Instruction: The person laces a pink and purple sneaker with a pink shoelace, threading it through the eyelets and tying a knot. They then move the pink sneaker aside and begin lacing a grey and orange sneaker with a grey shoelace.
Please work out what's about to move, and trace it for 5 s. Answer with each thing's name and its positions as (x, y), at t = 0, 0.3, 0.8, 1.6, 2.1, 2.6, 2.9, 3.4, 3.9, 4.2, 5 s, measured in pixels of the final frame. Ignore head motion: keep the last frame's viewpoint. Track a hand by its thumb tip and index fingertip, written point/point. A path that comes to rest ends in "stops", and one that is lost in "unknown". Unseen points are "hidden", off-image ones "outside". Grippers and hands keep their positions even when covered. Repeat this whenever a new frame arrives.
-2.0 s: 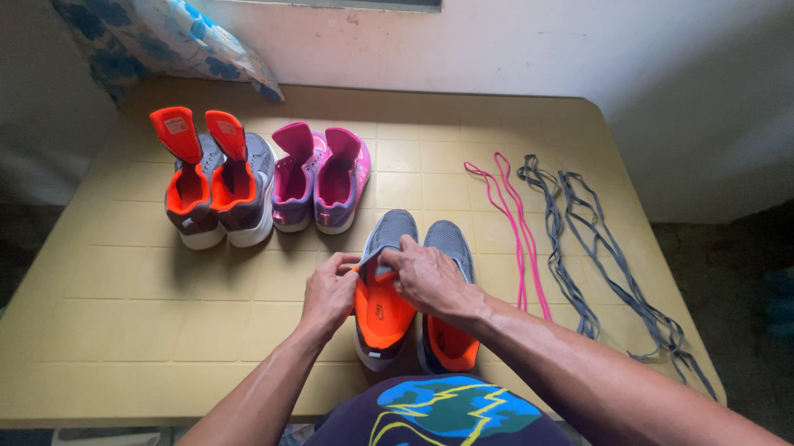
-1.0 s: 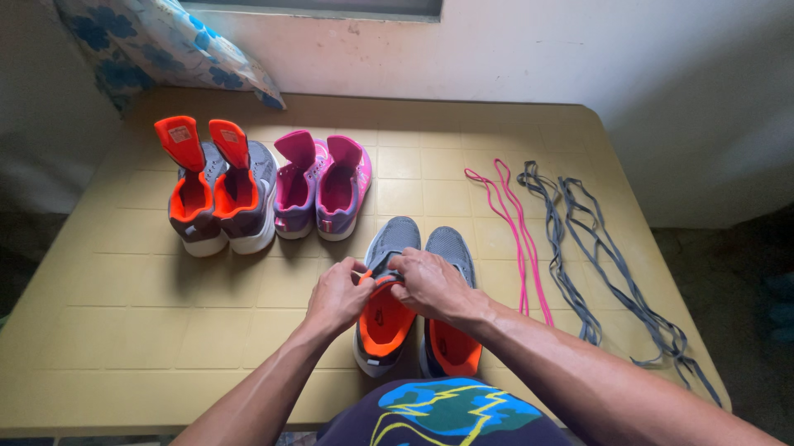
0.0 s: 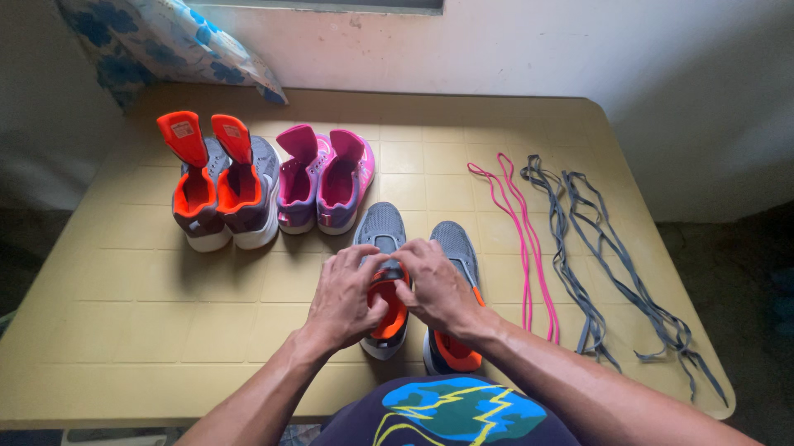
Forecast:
grey shoelace: (629, 269) (629, 269) (629, 269) (629, 269) (629, 269) (661, 268) (675, 251) (665, 228) (582, 250) (550, 243) (480, 207)
left hand: (377, 297)/(383, 260) (380, 281)/(391, 269) (385, 289)/(392, 279) (441, 268)/(455, 247) (546, 266)/(558, 248) (599, 280)/(603, 262) (592, 282)/(592, 264) (625, 240)/(640, 271) (539, 182)/(545, 182) (506, 188)/(519, 189) (450, 164)/(461, 167)
right hand: (399, 285)/(394, 258) (401, 284)/(406, 259) (401, 282)/(399, 270) (513, 263)/(510, 254) (639, 268)/(637, 259) (663, 269)/(669, 268) (685, 255)/(679, 258) (689, 234)/(674, 230) (659, 278)/(641, 283) (671, 268)/(656, 273) (537, 272)/(529, 285)

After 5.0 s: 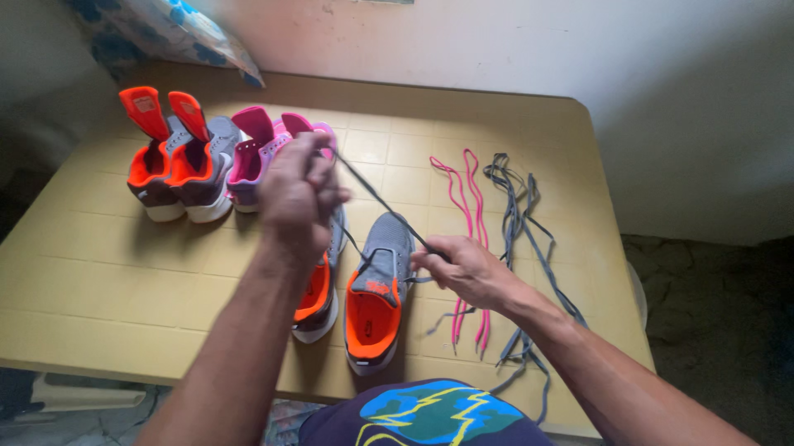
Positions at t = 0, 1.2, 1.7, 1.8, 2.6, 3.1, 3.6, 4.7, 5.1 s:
grey shoelace: (366, 186) (236, 216) (281, 231) (273, 226) (247, 238) (273, 222) (290, 239) (275, 240) (272, 227)
left hand: (311, 137)/(325, 141) (117, 173)/(118, 172) (254, 214)/(272, 222) (231, 205)/(252, 211) (281, 234)/(301, 235) (270, 223)/(294, 222) (255, 218)/(260, 216) (255, 205)/(274, 199) (226, 209)/(231, 204)
right hand: (420, 256)/(418, 269) (345, 227)/(344, 242) (269, 231)/(263, 239) (276, 238)/(274, 248) (283, 239)/(275, 246) (287, 236)/(285, 245) (287, 253)/(284, 262) (248, 217)/(246, 219) (294, 247)/(287, 259)

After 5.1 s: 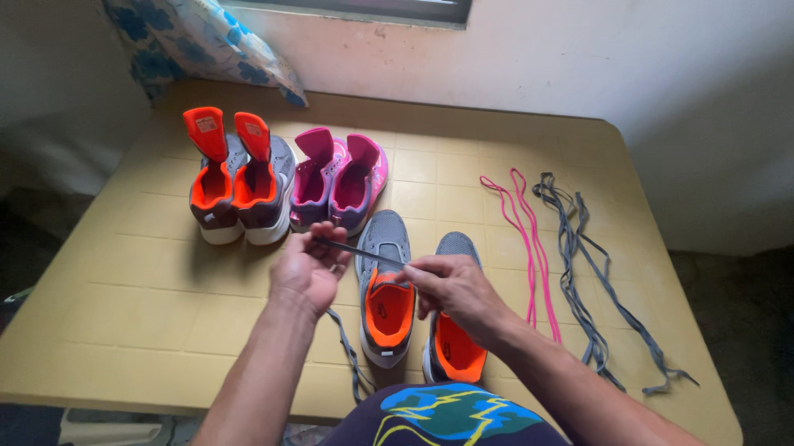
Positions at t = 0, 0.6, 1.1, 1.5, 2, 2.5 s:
grey shoelace: (354, 250) (358, 265) (372, 242) (374, 242) (365, 252) (360, 239)
left hand: (310, 234)/(318, 229) (332, 231)/(352, 229) (356, 230)/(369, 226) (296, 220)/(306, 212) (309, 220)/(320, 217) (323, 216)/(338, 215)
right hand: (410, 272)/(397, 284) (432, 282)/(443, 265) (384, 246)/(373, 265) (451, 260)/(443, 281) (450, 281)/(451, 284) (382, 253)/(372, 263)

